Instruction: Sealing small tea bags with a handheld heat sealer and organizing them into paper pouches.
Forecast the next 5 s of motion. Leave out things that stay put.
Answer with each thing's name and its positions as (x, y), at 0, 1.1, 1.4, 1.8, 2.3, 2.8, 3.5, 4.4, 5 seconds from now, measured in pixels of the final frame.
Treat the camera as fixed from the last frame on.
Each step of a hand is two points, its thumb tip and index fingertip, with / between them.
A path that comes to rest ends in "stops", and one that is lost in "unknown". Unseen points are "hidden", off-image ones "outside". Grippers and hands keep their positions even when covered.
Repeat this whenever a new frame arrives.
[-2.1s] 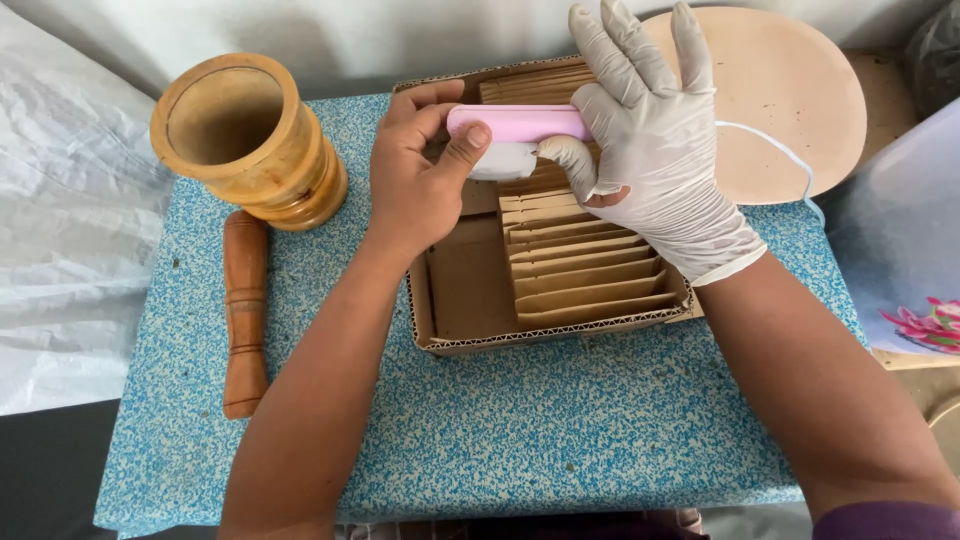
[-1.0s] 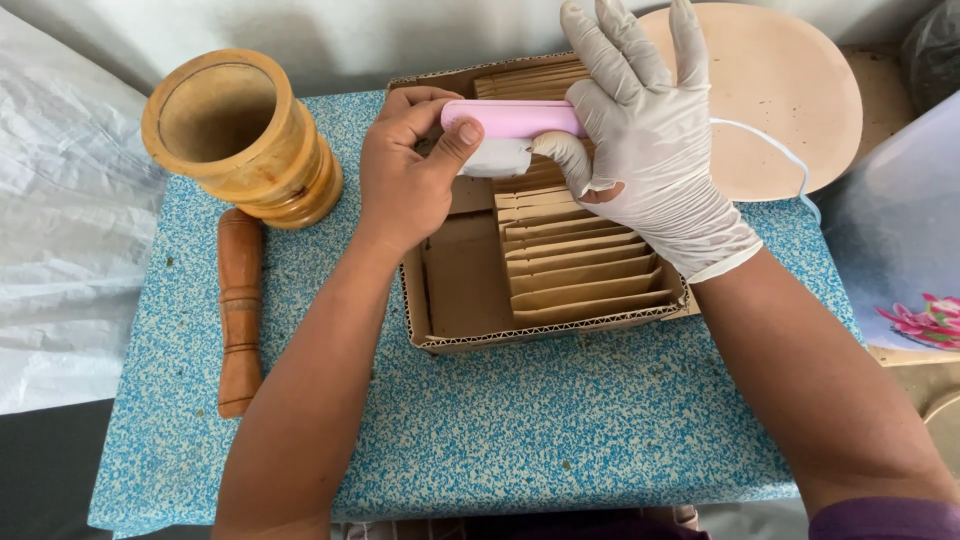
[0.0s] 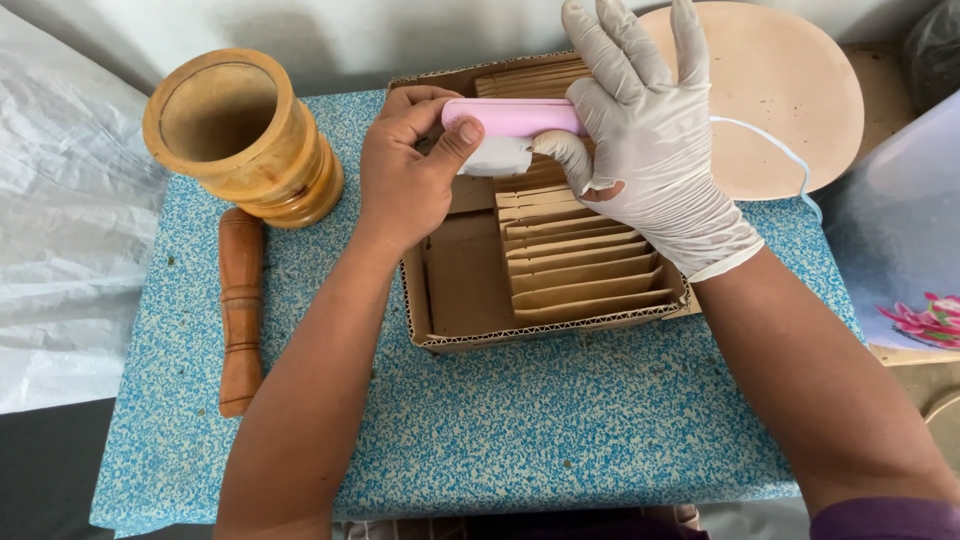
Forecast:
pink handheld heat sealer: (533, 117) (534, 117) (533, 116) (533, 116) (534, 116) (534, 117) (545, 113) (576, 109) (585, 75)
white tea bag: (498, 156) (498, 155) (499, 155) (499, 155) (499, 155) (499, 156) (505, 154) (540, 158) (540, 146)
left hand: (478, 119)/(478, 115) (476, 118)/(479, 112) (476, 118)/(479, 110) (476, 117)/(479, 111) (477, 119)/(480, 111) (478, 118)/(481, 112) (482, 119)/(485, 111) (509, 150)/(490, 89) (521, 168)/(492, 100)
right hand: (528, 133)/(582, 109) (533, 133)/(580, 105) (531, 131)/(580, 103) (535, 129)/(581, 106) (533, 128)/(583, 107) (533, 129)/(583, 107) (538, 136)/(579, 109) (583, 118)/(618, 121) (592, 103)/(622, 77)

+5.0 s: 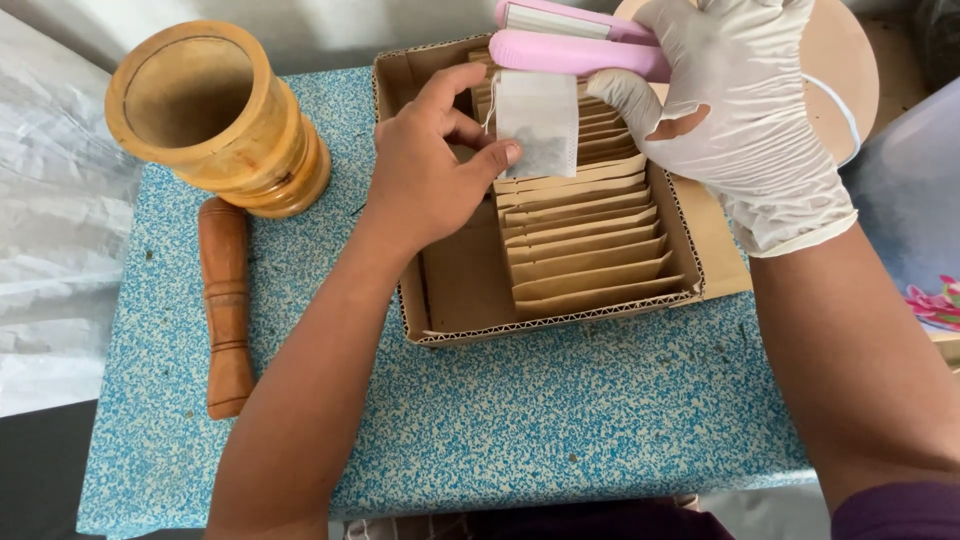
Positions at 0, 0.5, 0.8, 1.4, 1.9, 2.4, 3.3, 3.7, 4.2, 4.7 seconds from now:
pink handheld heat sealer: (588, 45) (570, 68) (550, 89) (560, 92) (646, 99) (662, 151) (612, 87) (612, 82) (604, 91) (611, 98)
white tea bag: (537, 125) (535, 147) (535, 147) (535, 147) (535, 147) (535, 147) (528, 142) (529, 140) (544, 141) (544, 165)
left hand: (519, 149)/(486, 74) (501, 115)/(471, 24) (494, 110)/(451, 15) (511, 126)/(482, 33) (602, 124)/(594, 14) (620, 186)/(621, 88) (528, 142)/(496, 93) (509, 130)/(487, 98) (522, 141)/(489, 113) (550, 155)/(522, 121)
right hand: (595, 77)/(627, 47) (574, 105)/(614, 70) (579, 108)/(586, 18) (569, 123)/(580, 56) (692, 139)/(701, 50) (714, 184)/(721, 111) (629, 114)/(651, 77) (634, 113)/(646, 86) (619, 120)/(646, 92) (621, 121)/(641, 89)

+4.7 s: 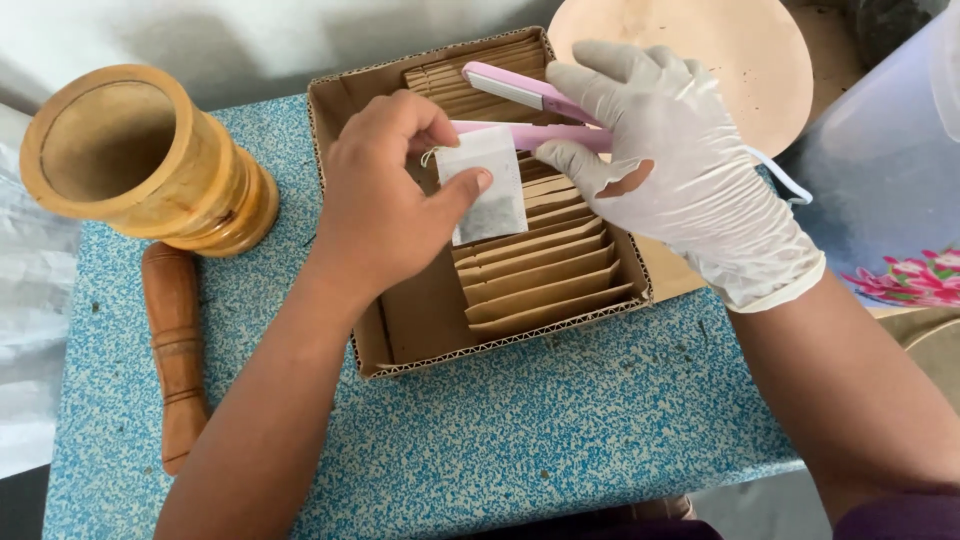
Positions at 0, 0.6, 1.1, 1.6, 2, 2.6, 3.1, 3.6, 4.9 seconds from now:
pink handheld heat sealer: (543, 114) (594, 112) (454, 81) stops
white tea bag: (485, 185) (522, 206) (488, 199) stops
brown paper pouch: (669, 267) (669, 267) (671, 236) (673, 208) (720, 278) (514, 72) (438, 155) (423, 144) (431, 175)
left hand: (483, 178)/(448, 149) (594, 231)/(584, 172) (703, 301)/(678, 265) (674, 294)/(662, 293) (713, 229)/(694, 235) (406, 59)/(359, 122) (465, 287)/(402, 22) (497, 228)/(385, 31) (450, 267)/(399, 50)
right hand: (550, 139)/(566, 107) (617, 161)/(605, 133) (719, 282)/(733, 276) (724, 279)/(728, 288) (776, 220)/(745, 222) (605, 122)/(597, 36) (480, 111)/outside (462, 135)/(393, 47) (449, 104)/(399, 42)

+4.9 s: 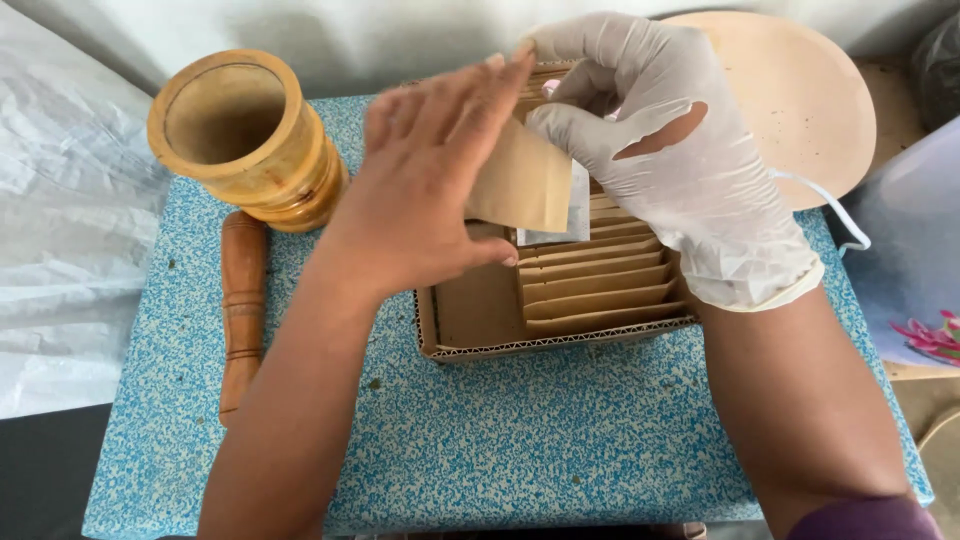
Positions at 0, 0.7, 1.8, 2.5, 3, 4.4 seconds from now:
brown paper pouch: (521, 175) (509, 140) (507, 147) (501, 153) (503, 157) (499, 145)
left hand: (516, 265)/(519, 61) (554, 235)/(479, 48) (525, 194)/(518, 102) (525, 215)/(516, 110) (523, 219)/(519, 110) (520, 206)/(487, 70)
right hand: (553, 113)/(517, 55) (560, 147)/(530, 55) (545, 135)/(527, 61) (532, 108)/(501, 62) (558, 136)/(519, 49) (558, 147)/(503, 22)

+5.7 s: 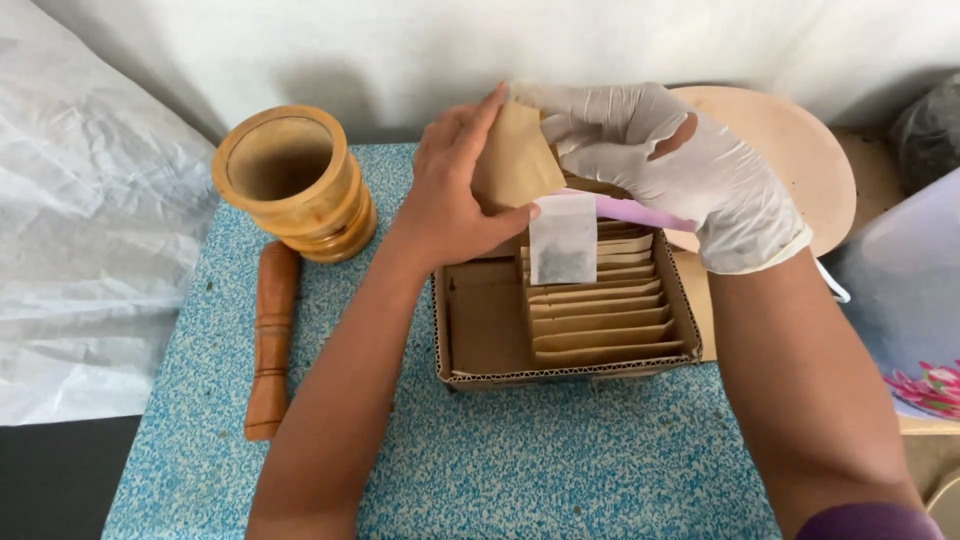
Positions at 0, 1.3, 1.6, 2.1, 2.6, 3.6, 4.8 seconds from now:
brown paper pouch: (518, 154) (514, 171) (514, 167) (513, 164) (513, 168) (517, 173) (525, 182)
left hand: (536, 209)/(502, 91) (541, 228)/(506, 124) (536, 225)/(501, 122) (526, 214)/(495, 115) (532, 225)/(497, 117) (539, 232)/(508, 131) (541, 242)/(518, 134)
right hand: (582, 156)/(507, 116) (560, 165)/(524, 58) (556, 154)/(540, 41) (561, 164)/(545, 39) (580, 158)/(543, 46) (555, 158)/(555, 79) (559, 153)/(537, 127)

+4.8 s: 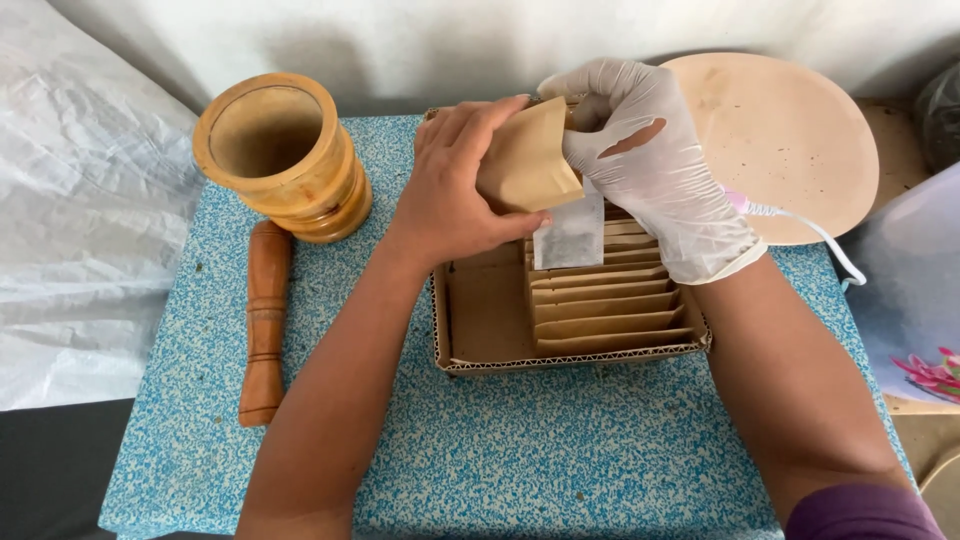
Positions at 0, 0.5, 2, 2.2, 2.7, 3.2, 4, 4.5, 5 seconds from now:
white tea bag: (570, 231) (570, 231) (570, 231) (570, 231) (570, 231) (570, 231) (568, 163) (592, 116) (582, 118)
brown paper pouch: (530, 158) (534, 160) (529, 151) (531, 153) (531, 150) (518, 149) stops
left hand: (546, 221)/(522, 104) (557, 235)/(526, 104) (542, 213)/(512, 94) (543, 214)/(514, 92) (548, 209)/(513, 88) (557, 223)/(507, 105) stops
right hand: (566, 125)/(543, 97) (570, 140)/(544, 84) (553, 140)/(530, 93) (554, 155)/(527, 123) (550, 145)/(525, 106) (580, 133)/(569, 114) (589, 123)/(565, 104) (594, 89)/(616, 43) (592, 66)/(625, 73)

